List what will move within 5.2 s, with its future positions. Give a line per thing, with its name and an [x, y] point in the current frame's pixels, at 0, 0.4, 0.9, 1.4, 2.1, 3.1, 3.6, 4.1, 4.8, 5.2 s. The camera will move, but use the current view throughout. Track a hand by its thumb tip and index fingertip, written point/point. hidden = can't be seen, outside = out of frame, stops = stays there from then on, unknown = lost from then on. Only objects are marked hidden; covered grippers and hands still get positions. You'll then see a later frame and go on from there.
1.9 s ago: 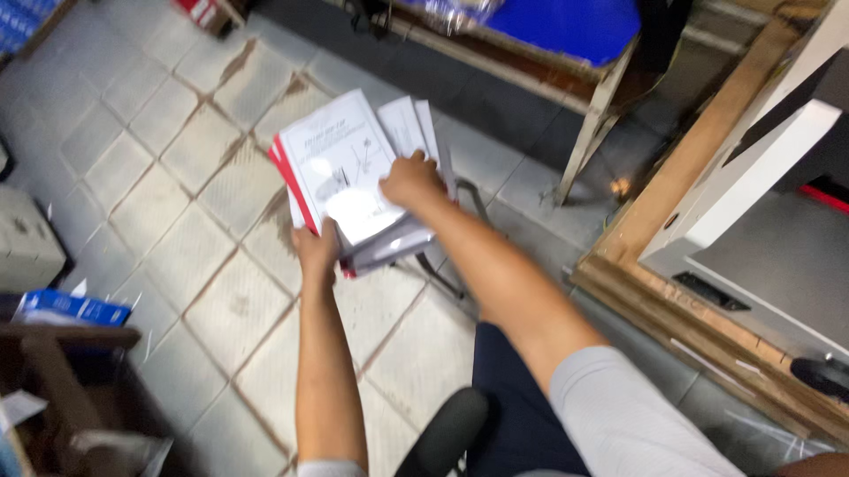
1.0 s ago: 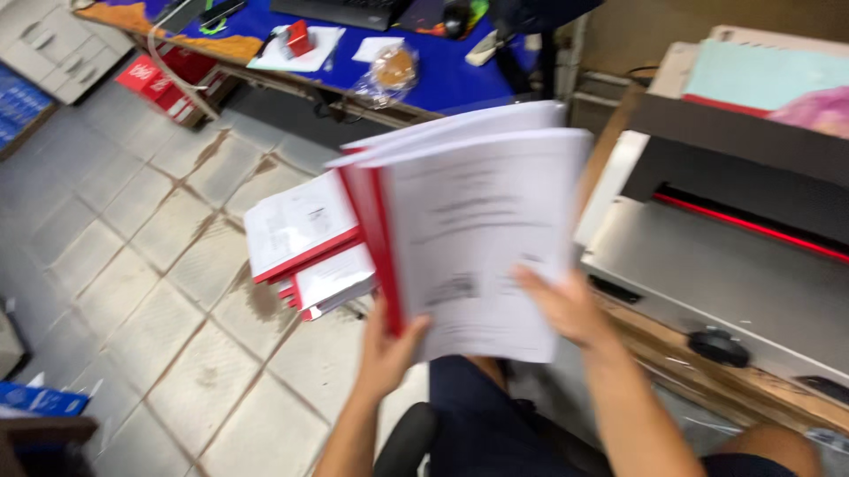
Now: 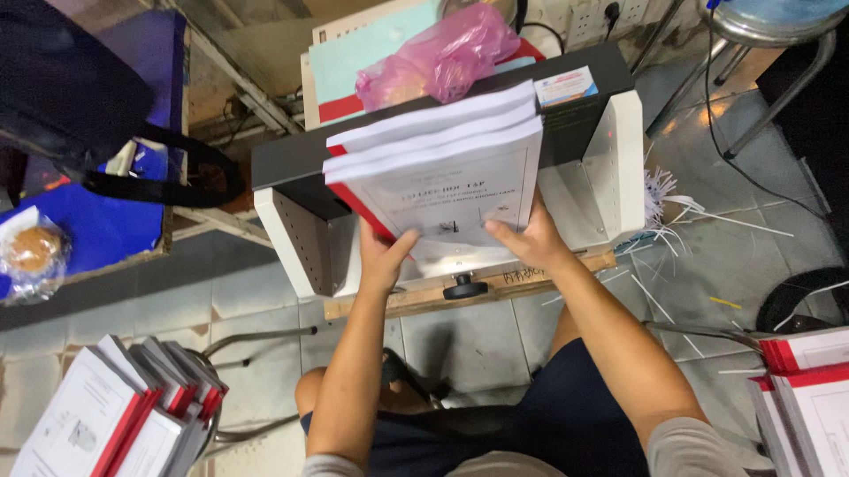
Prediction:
stack of white booklets with red spines: [440, 179] [445, 194] [456, 295] [479, 251] [462, 210] [464, 184] [466, 180] [466, 176] [455, 171] [455, 171]
left hand: [416, 231]/[387, 200] [425, 242]/[400, 218] [438, 357]/[411, 336] [439, 292]/[438, 291] [432, 269]/[413, 247] [433, 203]/[411, 193] [428, 190]/[406, 208] [432, 188]/[408, 201] [368, 300]/[303, 292] [361, 299]/[306, 294]
right hand: [489, 228]/[505, 179] [486, 231]/[492, 202] [507, 342]/[527, 301] [526, 254]/[521, 257] [512, 209]/[512, 205] [506, 190]/[528, 189] [503, 174]/[534, 187] [505, 173]/[536, 186] [551, 269]/[623, 233] [558, 263]/[626, 243]

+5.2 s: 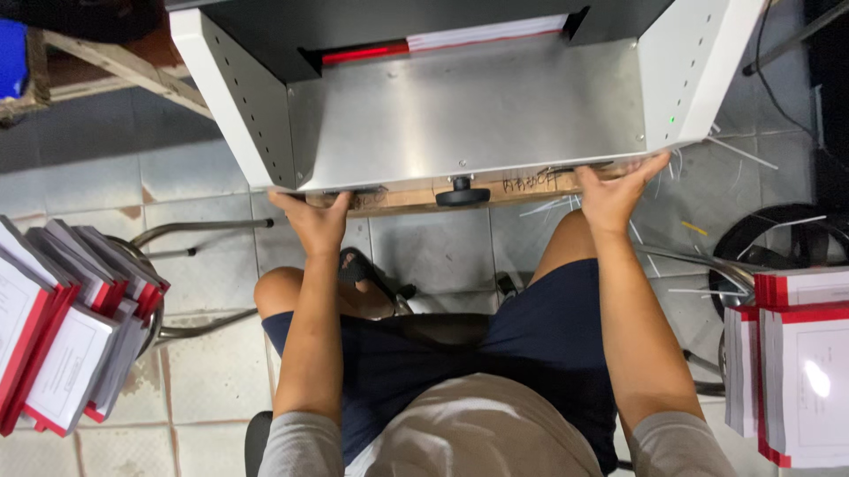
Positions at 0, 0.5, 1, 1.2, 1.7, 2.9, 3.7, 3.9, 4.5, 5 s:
left hand: [346, 188]/[278, 176] [348, 187]/[281, 176] [347, 187]/[280, 175] [347, 187]/[278, 174] [347, 186]/[274, 175] [357, 188]/[291, 166] [353, 191]/[293, 167] [354, 192]/[294, 167] [318, 226]/[262, 214] [410, 95]/[386, 63]
right hand: [581, 165]/[669, 147] [582, 164]/[667, 146] [581, 163]/[667, 147] [580, 163]/[669, 145] [582, 164]/[665, 139] [577, 166]/[651, 125] [578, 168]/[651, 123] [577, 167]/[650, 124] [621, 175]/[667, 136] [525, 106]/[533, 80]

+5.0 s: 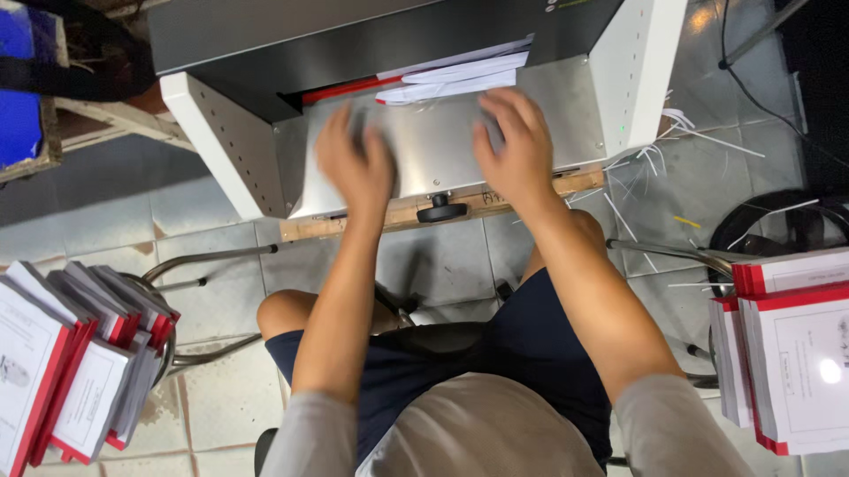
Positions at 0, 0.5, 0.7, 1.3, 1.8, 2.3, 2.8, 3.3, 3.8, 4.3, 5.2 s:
stack of white booklets with red spines: [451, 61] [451, 61] [451, 61] [451, 61] [451, 61] [451, 61] [440, 74] [429, 82] [420, 81] [432, 125] outside
bunch of white paper offcut strips: [454, 82] [458, 72] [452, 72] [500, 117] [547, 121] [677, 148] hidden hidden hidden hidden hidden
left hand: [372, 125]/[347, 99] [421, 60]/[410, 71] [416, 81]/[408, 85] [361, 106]/[368, 99] [373, 104]/[378, 106] [395, 91]/[397, 97] [396, 91]/[371, 99] [355, 92]/[343, 92] [378, 104]/[364, 98] [376, 216]/[368, 198] [806, 407]/[775, 386]
right hand: [481, 126]/[484, 101] [467, 95]/[473, 80] [467, 94]/[471, 81] [432, 151]/[426, 124] [507, 171]/[511, 170] [679, 88]/[685, 100] outside [577, 110]/[567, 117] [459, 93]/[465, 63] [510, 184]/[517, 156] outside

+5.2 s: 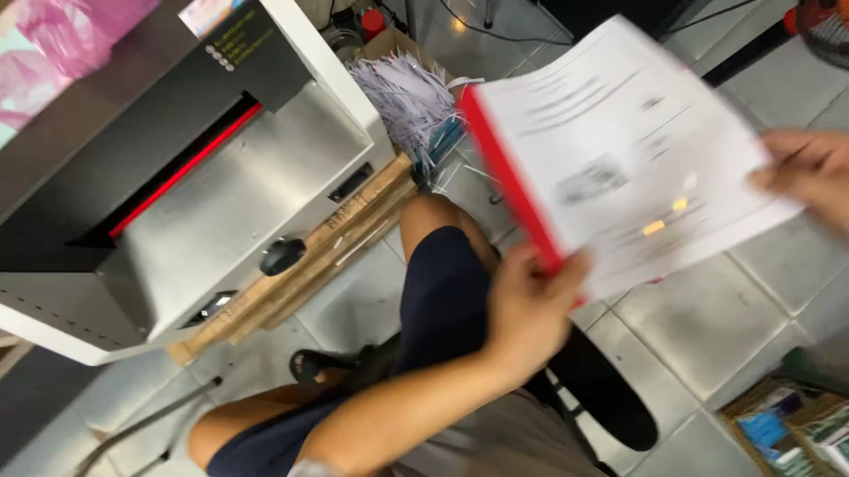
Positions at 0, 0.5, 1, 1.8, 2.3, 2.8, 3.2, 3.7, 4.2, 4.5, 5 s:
stack of white booklets with red spines: [624, 159] [649, 165] [548, 180] stops
stack of white booklets with red spines: outside outside outside outside outside outside outside [114, 185] [99, 169] [90, 211] [257, 266]
left hand: [576, 268]/[561, 264] [659, 235]/[642, 251] [215, 457]/[201, 445] outside outside outside [66, 353]/[12, 328] [155, 244]/[124, 224] [161, 236]/[115, 219] [169, 265]/[137, 256] [242, 309]/[259, 295]
right hand: [743, 189]/[729, 176] [747, 165]/[744, 155] unknown

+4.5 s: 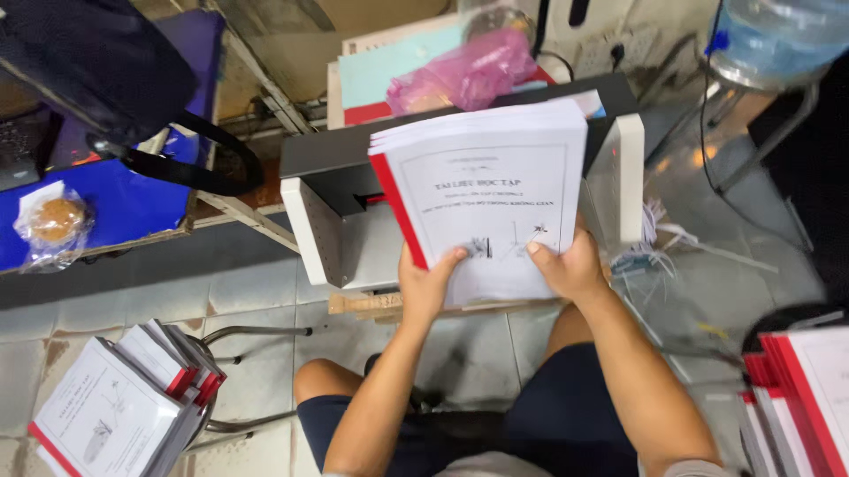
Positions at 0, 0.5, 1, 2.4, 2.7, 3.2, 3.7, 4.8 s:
stack of white booklets with red spines: [484, 205] [509, 292] [486, 241] [492, 205] [485, 189] [478, 184] stops
left hand: [463, 255]/[440, 234] [463, 309]/[469, 305] [440, 231]/[433, 243] [452, 247]/[439, 227] [448, 214]/[433, 198] [445, 191]/[427, 207] [442, 190]/[425, 206] [385, 297]/[330, 286]
right hand: [533, 246]/[538, 212] [532, 272]/[529, 264] [541, 250]/[538, 252] [541, 234]/[553, 219] [531, 202]/[549, 203] [522, 181]/[542, 194] [521, 181]/[540, 193] [568, 274]/[638, 247]

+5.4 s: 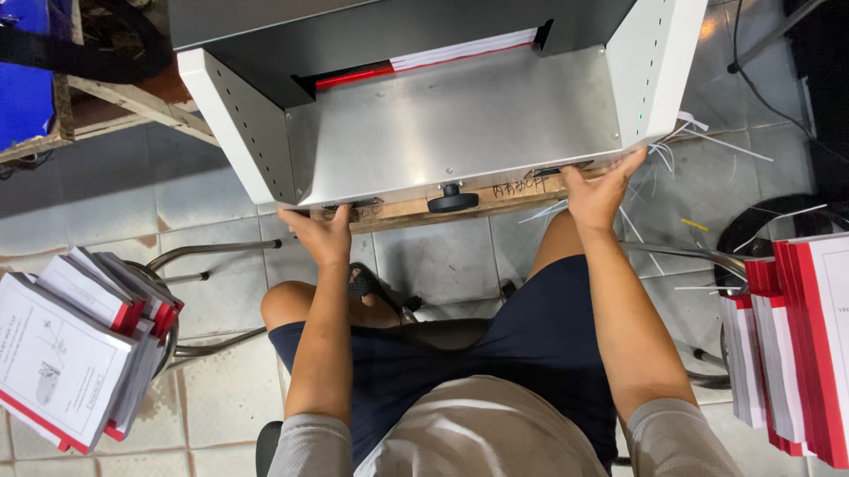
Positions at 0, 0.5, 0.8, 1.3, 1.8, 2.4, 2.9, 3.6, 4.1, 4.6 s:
left hand: [344, 202]/[285, 192] [345, 200]/[291, 192] [346, 200]/[292, 193] [346, 199]/[292, 191] [348, 199]/[290, 189] [357, 203]/[297, 190] [354, 206]/[298, 188] [351, 208]/[298, 187] [352, 210]/[293, 187] [314, 224]/[291, 211]
right hand: [565, 165]/[640, 137] [567, 163]/[646, 138] [567, 164]/[647, 139] [565, 160]/[646, 135] [564, 160]/[643, 134] [557, 164]/[632, 125] [560, 166]/[631, 124] [559, 164]/[635, 120] [563, 165]/[633, 123] [639, 167]/[667, 154]

